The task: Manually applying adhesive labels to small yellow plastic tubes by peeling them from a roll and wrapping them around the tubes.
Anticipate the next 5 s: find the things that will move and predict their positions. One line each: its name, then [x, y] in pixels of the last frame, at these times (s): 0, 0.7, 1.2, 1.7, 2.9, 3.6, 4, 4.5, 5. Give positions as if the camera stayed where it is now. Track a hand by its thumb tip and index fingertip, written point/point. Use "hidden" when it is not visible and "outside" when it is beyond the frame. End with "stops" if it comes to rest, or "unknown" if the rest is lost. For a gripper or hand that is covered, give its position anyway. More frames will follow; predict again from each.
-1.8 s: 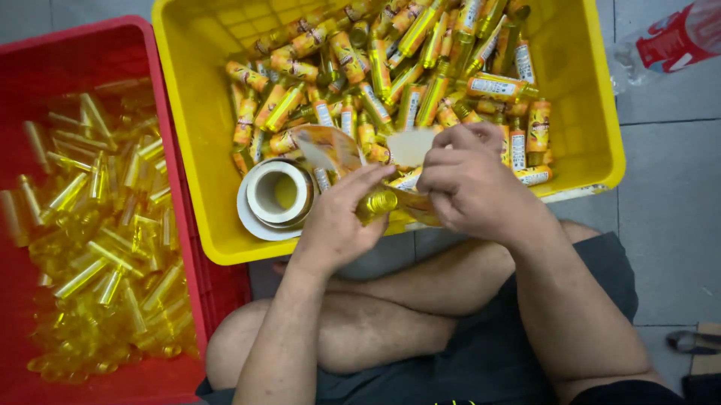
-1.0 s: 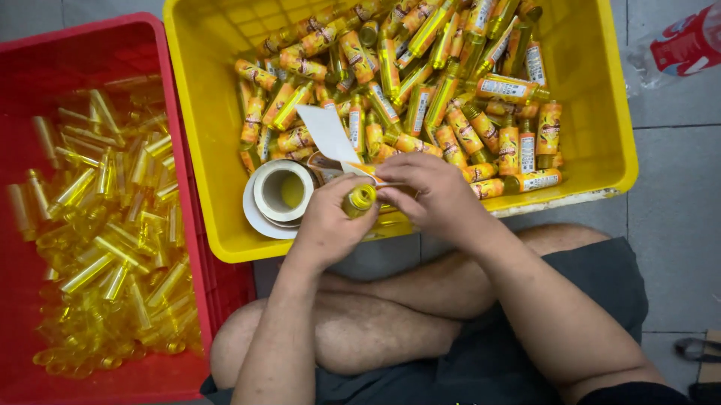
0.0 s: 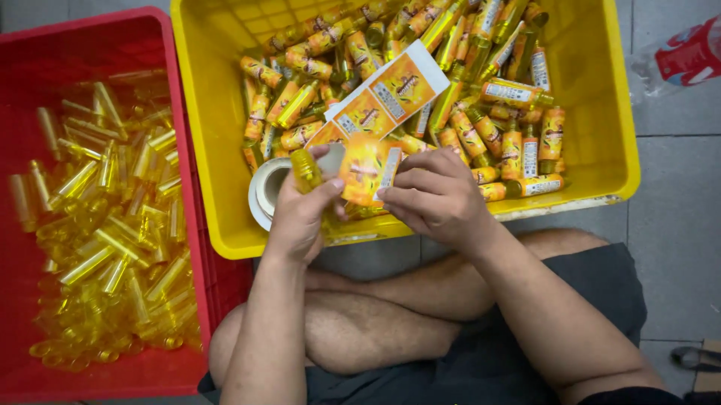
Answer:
yellow plastic tube: [311, 182] [329, 187] [345, 177] [351, 178] [353, 184] [353, 190] [351, 197] [364, 199] [378, 212]
orange Passion label: [370, 171] [423, 177] [392, 197] [393, 195] [385, 199] [385, 202] [375, 209] [383, 209] [383, 221]
left hand: [340, 182]/[325, 148] [335, 188]/[334, 150] [336, 184]/[351, 143] [341, 182]/[356, 141] [338, 192]/[359, 154] [382, 247]/[363, 157] [308, 183]/[364, 171] [371, 235]/[376, 166] [375, 247]/[378, 207]
right hand: [382, 196]/[380, 196] [423, 188]/[417, 174] [398, 183]/[401, 189] [398, 182]/[400, 188] [405, 176]/[402, 200] [406, 175]/[410, 202] [400, 183]/[404, 204] [407, 177]/[408, 199] [397, 185]/[395, 207]

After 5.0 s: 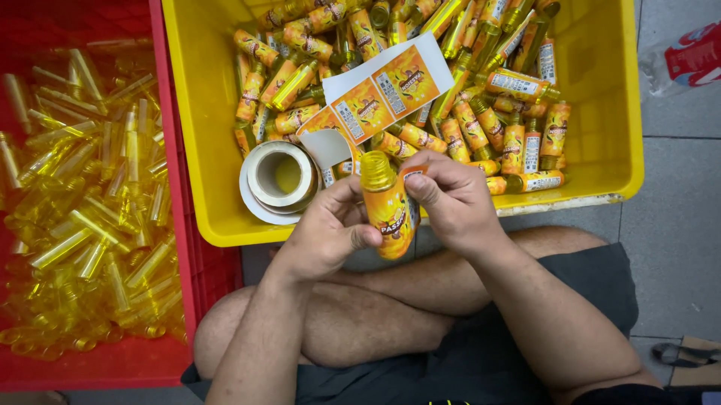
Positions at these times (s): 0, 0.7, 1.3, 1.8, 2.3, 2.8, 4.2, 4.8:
label roll with backing strip: [358, 113] [358, 113] [358, 113] [358, 113] [356, 108] [377, 102] [326, 88] [326, 88]
yellow plastic tube: [385, 205] [368, 194] [356, 179] [487, 120] hidden hidden [488, 126] [488, 126]
orange Passion label: [391, 214] [374, 200] [364, 182] [482, 124] hidden hidden hidden hidden
orange Passion label: [406, 82] [406, 82] [406, 82] [406, 82] [390, 91] [390, 126] [285, 144] [99, 209]
left hand: [382, 242]/[386, 200] [388, 223]/[387, 171] [348, 172]/[346, 167] [254, 139]/[246, 119] [301, 139]/[298, 121] [371, 165]/[369, 151] [271, 164]/[242, 136] [121, 216]/[109, 207]
right hand: [406, 176]/[403, 200] [369, 199]/[386, 180] [377, 199]/[381, 171] [470, 134]/[505, 98] [423, 86]/[450, 51] [440, 129]/[465, 96] [329, 207]/[339, 113] [89, 215]/[104, 219]

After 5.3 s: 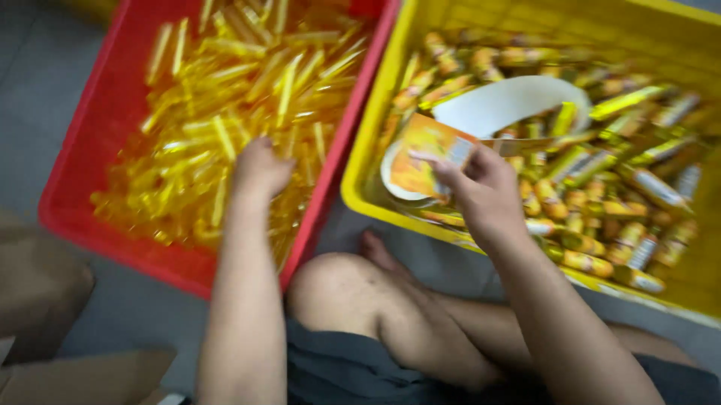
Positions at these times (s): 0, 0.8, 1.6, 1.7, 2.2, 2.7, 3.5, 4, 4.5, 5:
yellow plastic tube: hidden [558, 187] [588, 193] [590, 192] [589, 196] [588, 198] [593, 206] [573, 214] [598, 228] [609, 229]
orange Passion label: [434, 158] [591, 220] [567, 226] [567, 226] [567, 226] [581, 226] [579, 229] [576, 230] [585, 241] [587, 243]
left hand: [289, 162]/[272, 151] [536, 192]/[538, 168] [594, 186]/[571, 161] [599, 183]/[575, 158] [574, 192]/[591, 172] [581, 196]/[583, 166] [596, 274]/[598, 191] [609, 182]/[635, 186] [594, 260]/[591, 223] [583, 258]/[588, 202]
right hand: [432, 161]/[443, 160] [611, 215]/[611, 209] [590, 216]/[586, 217] [590, 216]/[586, 217] [592, 219]/[587, 218] [592, 219]/[588, 218] [606, 219]/[593, 234] [597, 219]/[586, 233] [626, 216]/[608, 236] [627, 218]/[610, 242]

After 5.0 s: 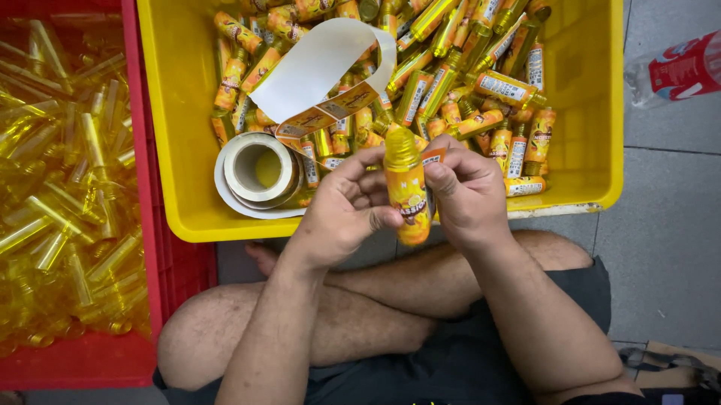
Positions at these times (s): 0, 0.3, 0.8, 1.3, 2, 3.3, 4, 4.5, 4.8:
label roll with backing strip: [313, 79] [313, 79] [313, 79] [313, 79] [335, 83] [277, 83] stops
yellow plastic tube: [407, 186] [397, 168] [388, 181] [369, 156] [498, 56] stops
yellow plastic tube: hidden hidden hidden hidden hidden hidden hidden [267, 128] [376, 131]
orange Passion label: [411, 200] [400, 178] [395, 188] [380, 160] hidden hidden hidden hidden hidden
orange Passion label: [350, 100] [350, 100] [350, 100] [350, 100] [375, 94] [201, 226] [99, 231] [412, 142] [456, 141]
left hand: [399, 225]/[396, 155] [411, 199]/[408, 156] [395, 194]/[391, 158] [356, 145]/[360, 124] [364, 144]/[372, 148] [205, 231]/[159, 202] [118, 254]/[121, 244] [267, 166]/[233, 100] [360, 145]/[354, 90]
right hand: [427, 164]/[428, 193] [417, 158]/[415, 171] [392, 180]/[401, 148] [405, 177]/[406, 147] [385, 147]/[401, 112] [253, 251]/[239, 202] [123, 225]/[133, 212] [443, 143]/[439, 117] [464, 135]/[478, 140]

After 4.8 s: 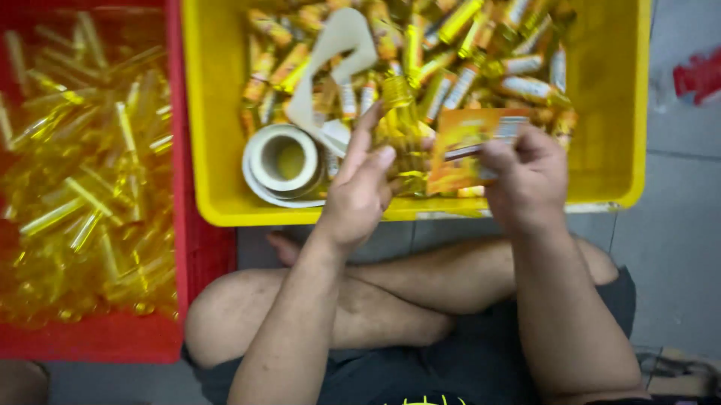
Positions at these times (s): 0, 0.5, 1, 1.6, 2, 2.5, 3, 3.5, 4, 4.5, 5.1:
yellow plastic tube: [403, 135] [408, 146] [411, 137] [413, 142] [413, 142] [413, 144] [419, 150] [418, 154] [415, 160] [402, 164] [432, 178]
orange Passion label: [479, 150] [455, 164] [448, 164] [449, 165] [448, 165] [449, 165] [445, 167] [439, 174] [443, 177] [430, 178] [443, 187]
left hand: [389, 148]/[384, 95] [392, 162]/[395, 128] [401, 154]/[408, 113] [399, 158]/[409, 117] [400, 159]/[412, 116] [399, 159]/[414, 118] [396, 161]/[420, 125] [436, 219]/[443, 139] [418, 191]/[441, 148] [401, 174]/[420, 133] [431, 221]/[431, 150]
right hand: [484, 144]/[497, 150] [467, 159]/[470, 157] [463, 157]/[462, 152] [462, 162]/[464, 153] [460, 161]/[462, 154] [459, 162]/[462, 155] [455, 163]/[456, 161] [474, 157]/[456, 173] [475, 152]/[458, 175] [460, 158]/[447, 179] [468, 154]/[455, 180]

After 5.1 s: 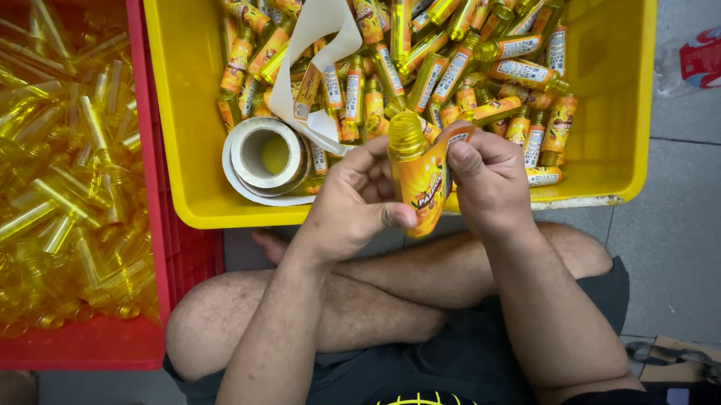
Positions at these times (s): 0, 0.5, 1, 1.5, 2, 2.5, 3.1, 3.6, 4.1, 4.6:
label roll with backing strip: [287, 85] [287, 85] [287, 85] [287, 85] [287, 85] [291, 85] [345, 41] [358, 106] [323, 19] [323, 19]
yellow plastic tube: [413, 174] [422, 181] [416, 156] [398, 171] [374, 167] [474, 74] [495, 96] hidden hidden hidden
orange Passion label: [425, 186] [426, 193] [420, 169] [407, 179] [387, 170] [477, 77] hidden hidden hidden hidden
orange Passion label: hidden hidden hidden hidden hidden hidden [408, 87] [468, 128] [331, 129] [74, 233]
left hand: [415, 222]/[413, 142] [420, 220]/[427, 168] [398, 181]/[407, 149] [403, 201]/[396, 151] [376, 160]/[376, 148] [318, 115]/[283, 110] [389, 148]/[400, 145] [375, 166]/[414, 140] [303, 145]/[279, 102] [69, 275]/[29, 252]
right hand: [456, 143]/[443, 172] [446, 151]/[441, 179] [438, 146]/[428, 172] [408, 176]/[412, 150] [387, 184]/[390, 142] [475, 100]/[526, 62] [386, 143]/[391, 126] [479, 108]/[470, 103] [350, 178]/[364, 145] [81, 249]/[94, 251]

